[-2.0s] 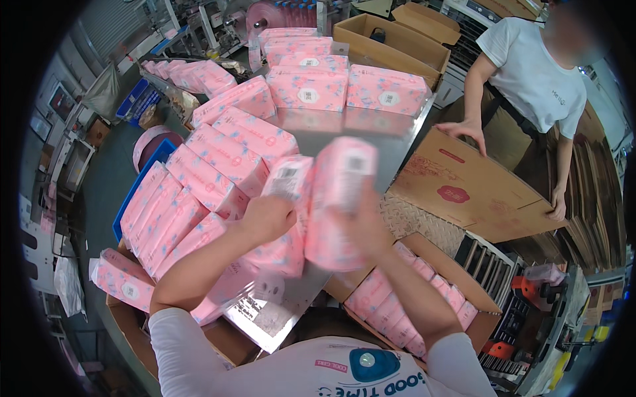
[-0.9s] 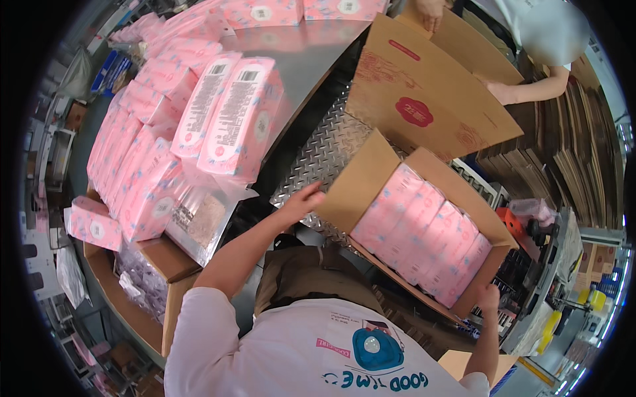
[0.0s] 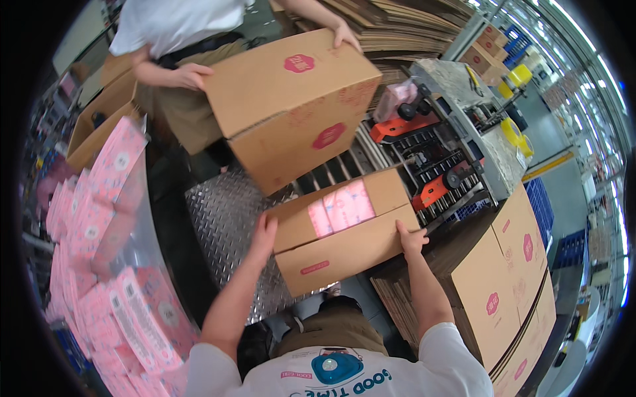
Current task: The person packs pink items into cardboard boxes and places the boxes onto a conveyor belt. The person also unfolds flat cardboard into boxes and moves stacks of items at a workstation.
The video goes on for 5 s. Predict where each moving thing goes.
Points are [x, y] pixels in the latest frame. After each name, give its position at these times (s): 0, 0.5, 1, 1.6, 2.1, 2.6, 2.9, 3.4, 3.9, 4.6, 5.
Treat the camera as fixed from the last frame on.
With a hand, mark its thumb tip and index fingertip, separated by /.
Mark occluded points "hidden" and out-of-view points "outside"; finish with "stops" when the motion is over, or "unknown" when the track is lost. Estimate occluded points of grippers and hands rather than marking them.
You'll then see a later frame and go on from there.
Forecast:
cardboard box filled with pink packs: [343, 228] [390, 159] [420, 159] [420, 159] [420, 159] hidden hidden hidden hidden hidden hidden
folding cardboard box with red logo: [497, 278] [497, 278] hidden hidden hidden [386, 192] [299, 247] [312, 237] [304, 276] [270, 256] [298, 256]
pink tissue pack with barcode: [154, 316] [154, 316] [154, 316] [153, 300] [145, 253] stops
left hand: [274, 219]/[271, 214] [327, 191]/[305, 178] [355, 229]/[346, 228] [174, 269]/[163, 265] [206, 236]/[203, 232] [235, 297]/[178, 268] [246, 268]/[228, 256] [288, 328]/[273, 333] [295, 264]/[286, 246] [207, 289]/[189, 279] [261, 297]/[242, 273]
right hand: [396, 223]/[427, 229] [384, 174]/[392, 156] [441, 207]/[440, 197] [453, 293]/[468, 265] unknown

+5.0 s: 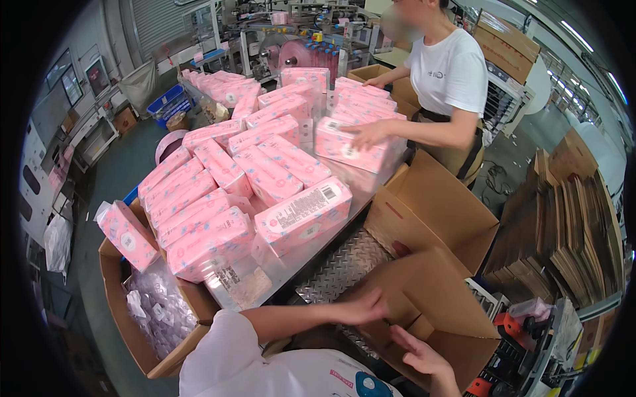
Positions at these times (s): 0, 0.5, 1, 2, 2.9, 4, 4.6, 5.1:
folding cardboard box with red logo: [422, 318] [378, 306] [372, 293] stops
pink tissue pack with barcode: [303, 213] [303, 213] [292, 207] [311, 187] [305, 181] [283, 178] [291, 170] [425, 289]
pink tissue pack: [295, 161] [295, 161] [295, 161] [295, 161] [316, 150] [297, 166] [313, 166] [464, 298]
pink tissue pack: [266, 174] [266, 174] [266, 174] [266, 174] [266, 174] [266, 174] [266, 175] [384, 273]
pink tissue pack: [222, 169] [222, 169] [222, 169] [228, 166] [206, 140] [206, 140] [229, 152] [357, 250]
pink tissue pack: [194, 218] [194, 218] [194, 218] [194, 218] [194, 218] [205, 198] [215, 184] [334, 245]
left hand: [386, 308]/[383, 284] [289, 286]/[283, 290] [264, 214]/[265, 207] [253, 166]/[246, 161] [307, 230]/[316, 209] [214, 185]/[203, 167] [216, 170]/[225, 182] [326, 275]/[336, 270]
right hand: [414, 356]/[423, 329] [442, 346]/[442, 343] [324, 260]/[336, 253] [318, 198]/[337, 182] [354, 156]/[354, 137] [305, 196]/[333, 164] [346, 177]/[341, 189] [445, 354]/[452, 339]

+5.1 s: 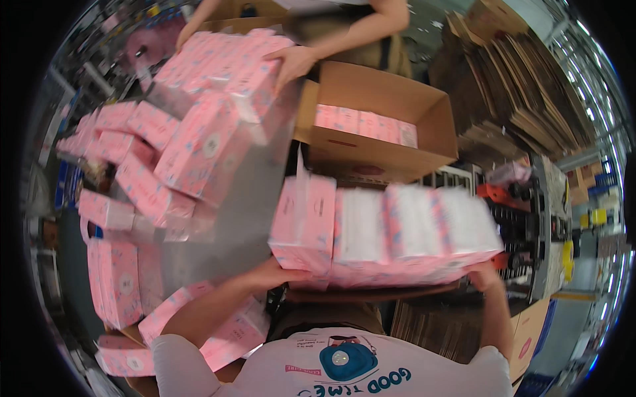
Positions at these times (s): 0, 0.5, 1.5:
pink tissue pack with barcode: [417, 233] [409, 241] [345, 285]
pink tissue pack: [467, 230] [431, 241] [371, 290]
pink tissue pack: [363, 236] [383, 241] [321, 280]
pink tissue pack: [318, 228] [357, 236] [300, 277]
pink tissue pack: [288, 223] [327, 227] [283, 274]
pink tissue pack: [199, 144] [199, 144] [254, 158]
left hand: [305, 278]/[309, 259] [344, 255]/[345, 230] [243, 362]/[213, 316]
right hand: [462, 269]/[459, 249] [391, 256]/[409, 236] [235, 184]/[203, 160]

